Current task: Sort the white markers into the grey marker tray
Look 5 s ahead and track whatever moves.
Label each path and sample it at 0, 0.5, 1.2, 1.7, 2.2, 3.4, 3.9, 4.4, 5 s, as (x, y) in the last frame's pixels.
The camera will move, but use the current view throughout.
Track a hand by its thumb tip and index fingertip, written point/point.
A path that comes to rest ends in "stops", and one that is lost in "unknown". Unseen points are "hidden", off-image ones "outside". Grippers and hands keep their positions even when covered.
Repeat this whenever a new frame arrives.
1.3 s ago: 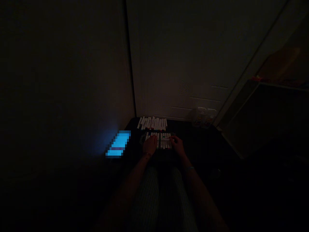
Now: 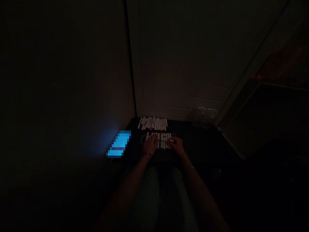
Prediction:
white marker: (165, 140) (165, 139) (165, 139) (165, 139) (165, 139) (165, 139) (166, 140) (170, 137) (176, 132)
left hand: (158, 138)/(157, 137) (158, 138)/(158, 137) (158, 138)/(157, 137) (158, 138)/(157, 138) (159, 138)/(158, 138) (158, 138)/(158, 138) (158, 138)/(158, 137) (163, 141)/(163, 136) (171, 153)/(175, 145)

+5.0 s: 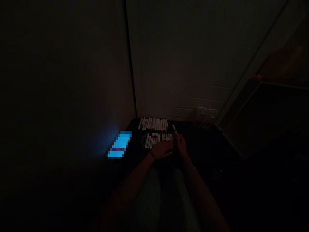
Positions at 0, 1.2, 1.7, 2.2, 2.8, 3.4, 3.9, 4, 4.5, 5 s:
white marker: (176, 133) (178, 136) (176, 136) (173, 137) (174, 139) (174, 141) stops

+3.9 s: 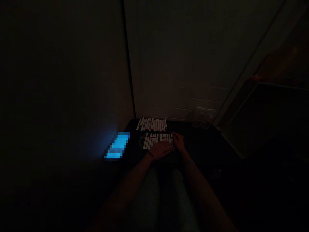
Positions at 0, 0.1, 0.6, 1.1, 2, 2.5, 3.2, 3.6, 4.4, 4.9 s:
left hand: (171, 152)/(175, 148) (170, 152)/(175, 148) (171, 152)/(175, 148) (170, 152)/(175, 147) (170, 152)/(175, 147) (170, 152)/(174, 147) (170, 152)/(175, 148) (170, 152)/(175, 147) (150, 141)/(149, 137) (146, 138)/(145, 135)
right hand: (175, 136)/(173, 133) (175, 137)/(173, 134) (175, 138)/(172, 134) (175, 138)/(173, 133) (175, 138)/(172, 135) (175, 137)/(172, 135) (175, 138)/(172, 135) (175, 138)/(172, 135) (179, 137)/(178, 136) (181, 139)/(179, 141)

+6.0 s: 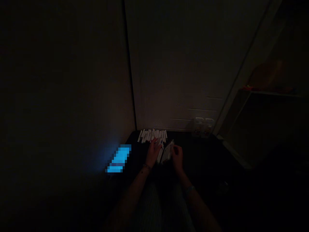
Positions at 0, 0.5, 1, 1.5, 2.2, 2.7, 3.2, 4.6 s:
left hand: (160, 145)/(158, 138) (164, 147)/(162, 139) (169, 155)/(164, 141) (166, 154)/(164, 142) (157, 150)/(156, 146) (157, 150)/(158, 145) (158, 149)/(158, 146) (154, 148)/(155, 146)

